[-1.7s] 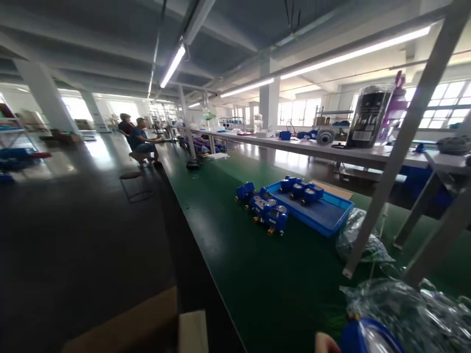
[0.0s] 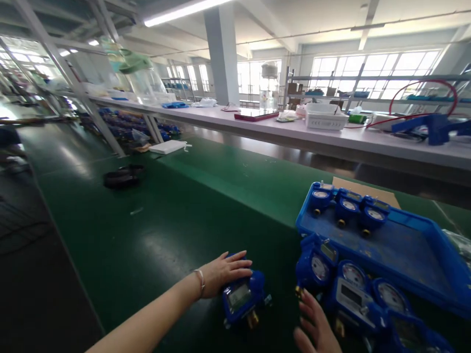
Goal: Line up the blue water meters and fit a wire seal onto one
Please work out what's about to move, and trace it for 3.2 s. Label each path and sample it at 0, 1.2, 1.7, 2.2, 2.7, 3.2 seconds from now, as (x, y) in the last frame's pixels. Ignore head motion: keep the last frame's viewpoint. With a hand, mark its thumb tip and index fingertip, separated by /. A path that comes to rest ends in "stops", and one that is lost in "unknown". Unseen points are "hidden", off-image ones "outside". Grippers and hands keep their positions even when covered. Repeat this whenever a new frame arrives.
blue water meter with dark display: (244, 296) (226, 240) (231, 235) (229, 235) stops
blue water meter with dark display: (316, 265) (316, 265) (314, 259) (307, 251) (270, 256) (271, 254)
left hand: (225, 291)/(254, 274) (233, 259)/(217, 235) (239, 251)/(216, 231) unknown
right hand: (301, 309)/(307, 290) (239, 255)/(250, 241) (297, 282)/(311, 250) (294, 260)/(314, 251) (276, 276)/(273, 253) (279, 259)/(285, 248)

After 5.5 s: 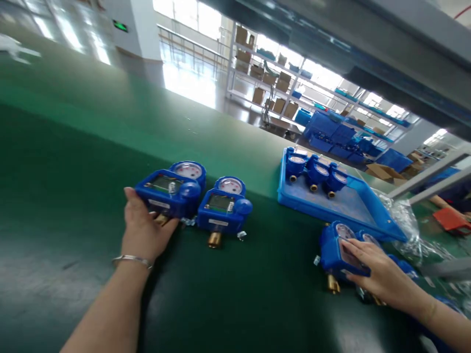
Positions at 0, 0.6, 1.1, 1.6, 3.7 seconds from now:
blue water meter with dark display: hidden (173, 192) (204, 178) (229, 166) hidden
blue water meter with grey display panel: (341, 252) (270, 215) (277, 209) stops
blue water meter with dark display: (386, 257) (386, 257) (386, 257) (372, 245) (309, 222)
blue water meter with dark display: (449, 322) (449, 322) (449, 322) (449, 322) (435, 295)
right hand: (349, 271)/(340, 241) (269, 235)/(263, 208) (382, 273)/(360, 226) (386, 273)/(369, 235) outside/(450, 294)

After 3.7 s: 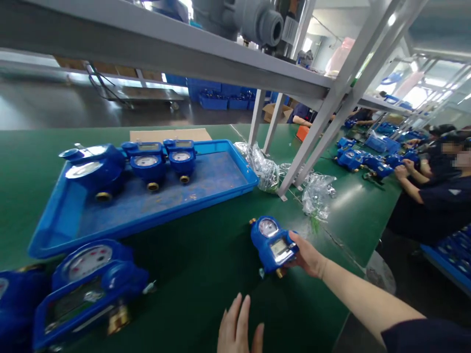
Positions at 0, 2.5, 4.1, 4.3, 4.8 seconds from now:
blue water meter with grey display panel: (16, 309) (16, 309) (16, 309) (16, 309) outside
blue water meter with dark display: (273, 244) (197, 269) stops

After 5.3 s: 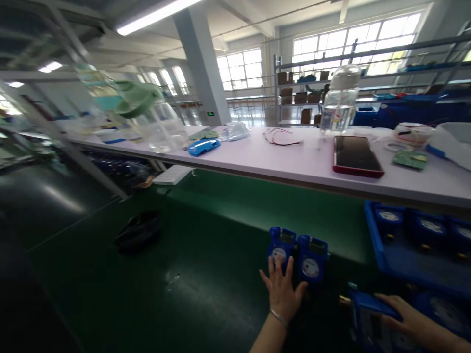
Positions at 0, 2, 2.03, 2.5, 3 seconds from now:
blue water meter with dark display: (280, 249) (457, 244) stops
blue water meter with grey display panel: (379, 322) (383, 246) stops
blue water meter with dark display: (445, 316) (440, 292) (439, 291) (433, 306) (427, 310)
left hand: (301, 283)/(292, 259) (464, 305)/(415, 305) (464, 306)/(419, 308) (444, 304)/(421, 304) (423, 266)/(413, 266)
right hand: (384, 312)/(374, 295) outside outside outside outside

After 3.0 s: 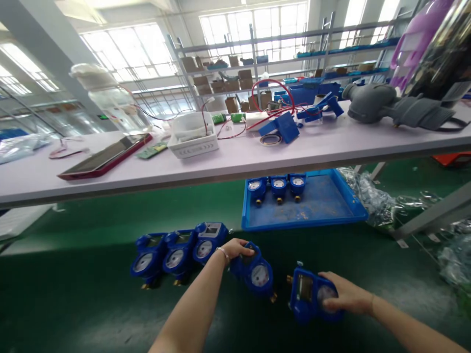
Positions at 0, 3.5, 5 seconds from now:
right hand: (327, 302)/(318, 277) outside outside

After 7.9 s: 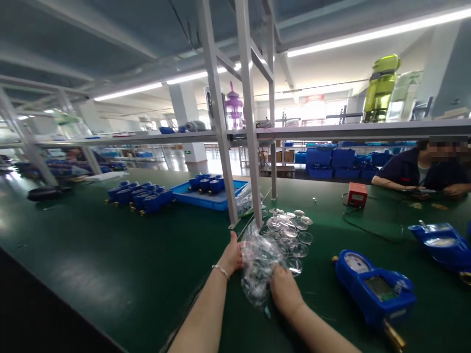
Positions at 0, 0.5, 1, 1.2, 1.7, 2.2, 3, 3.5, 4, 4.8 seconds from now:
blue water meter with dark display: (372, 286) (372, 286) (372, 286) (372, 286) (372, 286) (372, 286) (372, 286) (372, 286) (372, 286) (392, 286)
clear plastic bag of seals: (259, 265) (250, 250) (237, 233) stops
bunch of green wire seals: hidden (282, 278) (299, 285) (299, 275) (284, 261) (292, 267) (297, 254) stops
single green wire seal: hidden hidden hidden hidden (341, 248) (374, 251) outside outside outside outside
right hand: (275, 279)/(271, 269) (299, 274)/(294, 277) (348, 309)/(337, 299) (358, 303)/(347, 293) (345, 267)/(333, 263) (376, 255)/(359, 252) outside outside outside outside

